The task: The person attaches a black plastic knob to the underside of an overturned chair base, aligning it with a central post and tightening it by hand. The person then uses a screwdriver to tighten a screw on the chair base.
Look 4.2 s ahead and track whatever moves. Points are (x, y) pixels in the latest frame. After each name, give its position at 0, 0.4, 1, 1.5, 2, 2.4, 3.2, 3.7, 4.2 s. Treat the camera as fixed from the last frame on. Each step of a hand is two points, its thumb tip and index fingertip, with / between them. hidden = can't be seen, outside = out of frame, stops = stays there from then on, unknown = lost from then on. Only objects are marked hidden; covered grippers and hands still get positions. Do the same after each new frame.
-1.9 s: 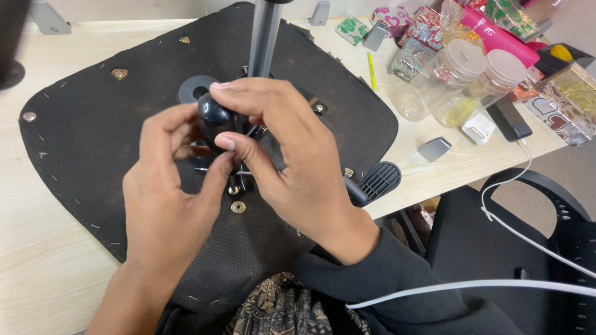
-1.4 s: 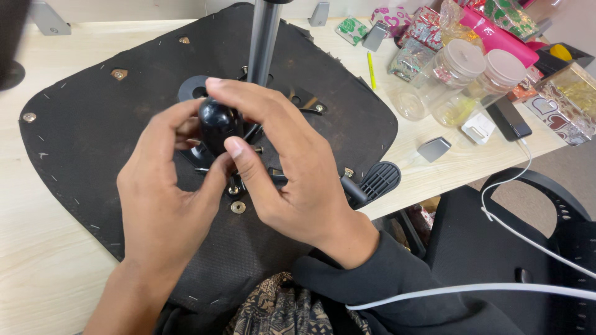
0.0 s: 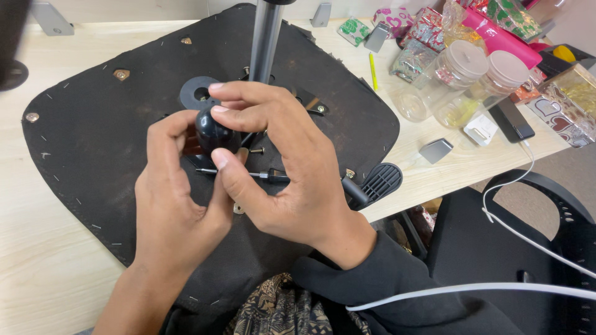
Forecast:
screwdriver with glossy black knob-like handle: (216, 130) (219, 131) (233, 139) (230, 136) (237, 142) (237, 151) (236, 150) (227, 136) (212, 142)
left hand: (237, 160)/(197, 117) (243, 161)/(211, 115) (252, 160)/(213, 114) (256, 163)/(228, 112) (246, 171)/(223, 122) (249, 169)/(220, 120) (246, 176)/(227, 125) (246, 182)/(225, 115) (243, 160)/(202, 116)
right hand: (224, 155)/(228, 126) (217, 153)/(234, 129) (230, 162)/(229, 115) (219, 163)/(243, 102) (230, 151)/(218, 110) (238, 154)/(225, 119) (221, 153)/(216, 117) (220, 156)/(242, 118) (225, 157)/(212, 118)

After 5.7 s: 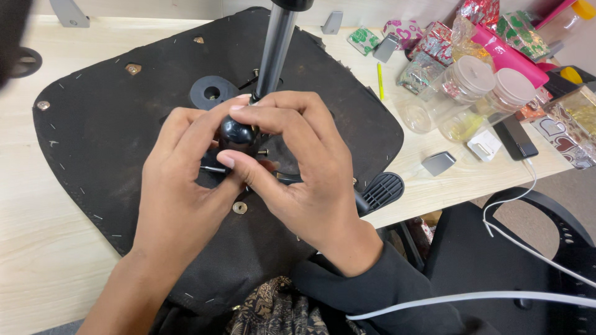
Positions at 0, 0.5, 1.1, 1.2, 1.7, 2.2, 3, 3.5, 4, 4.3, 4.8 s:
screwdriver with glossy black knob-like handle: (238, 135) (233, 124) (232, 131) (235, 129) (240, 130) (231, 133) (248, 125) (253, 122) (251, 124) (258, 124) (249, 119)
left hand: (246, 162)/(234, 99) (244, 160)/(224, 91) (247, 162)/(226, 102) (249, 164)/(227, 104) (251, 155)/(226, 113) (249, 153)/(222, 104) (246, 154)/(229, 105) (260, 148)/(240, 99) (268, 150)/(240, 107) (266, 149)/(239, 104) (257, 144)/(237, 97)
right hand: (229, 158)/(245, 110) (248, 143)/(235, 110) (242, 142)/(228, 110) (238, 148)/(231, 115) (244, 142)/(237, 106) (237, 143)/(232, 115) (234, 139)/(241, 102) (256, 131)/(254, 100) (239, 138)/(256, 105) (258, 132)/(266, 103) (235, 140)/(250, 93)

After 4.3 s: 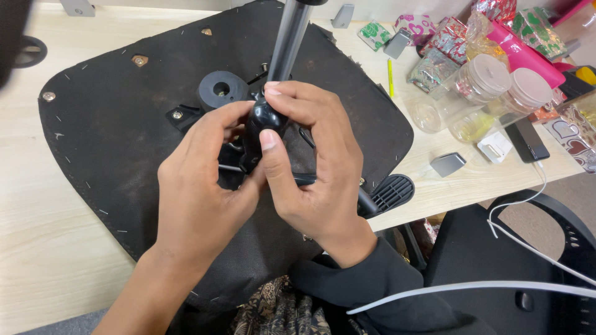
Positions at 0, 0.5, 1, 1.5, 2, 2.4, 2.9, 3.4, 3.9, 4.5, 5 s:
screwdriver with glossy black knob-like handle: (264, 123) (254, 118) (242, 115) (251, 114) (243, 126) (254, 119) (251, 127) (253, 117) (256, 122) (252, 126) (264, 122)
left hand: (271, 148)/(245, 102) (262, 143)/(242, 95) (265, 149)/(238, 84) (260, 141)/(236, 99) (268, 162)/(236, 94) (264, 146)/(238, 103) (266, 159)/(244, 101) (258, 145)/(242, 97) (262, 146)/(250, 97) (273, 151)/(249, 103) (266, 145)/(253, 104)
right hand: (263, 131)/(272, 102) (239, 139)/(256, 92) (251, 134)/(249, 98) (252, 135)/(261, 99) (235, 147)/(243, 110) (250, 137)/(252, 103) (235, 143)/(253, 112) (250, 138)/(263, 93) (238, 140)/(258, 103) (264, 134)/(249, 88) (262, 132)/(263, 107)

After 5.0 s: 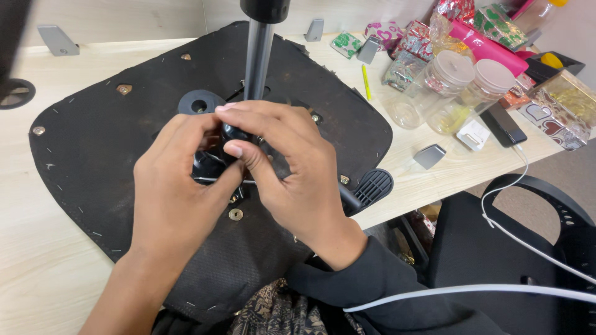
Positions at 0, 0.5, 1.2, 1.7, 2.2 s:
screwdriver with glossy black knob-like handle: (235, 134) (241, 135) (240, 136) (239, 135) (258, 138)
left hand: (242, 156)/(223, 118) (243, 165)/(234, 111) (251, 157)/(232, 124) (251, 155)/(236, 116) (265, 160)/(256, 118)
right hand: (233, 144)/(229, 121) (224, 148)/(236, 120) (218, 148)/(232, 114) (245, 153)/(238, 105) (260, 155)/(255, 112)

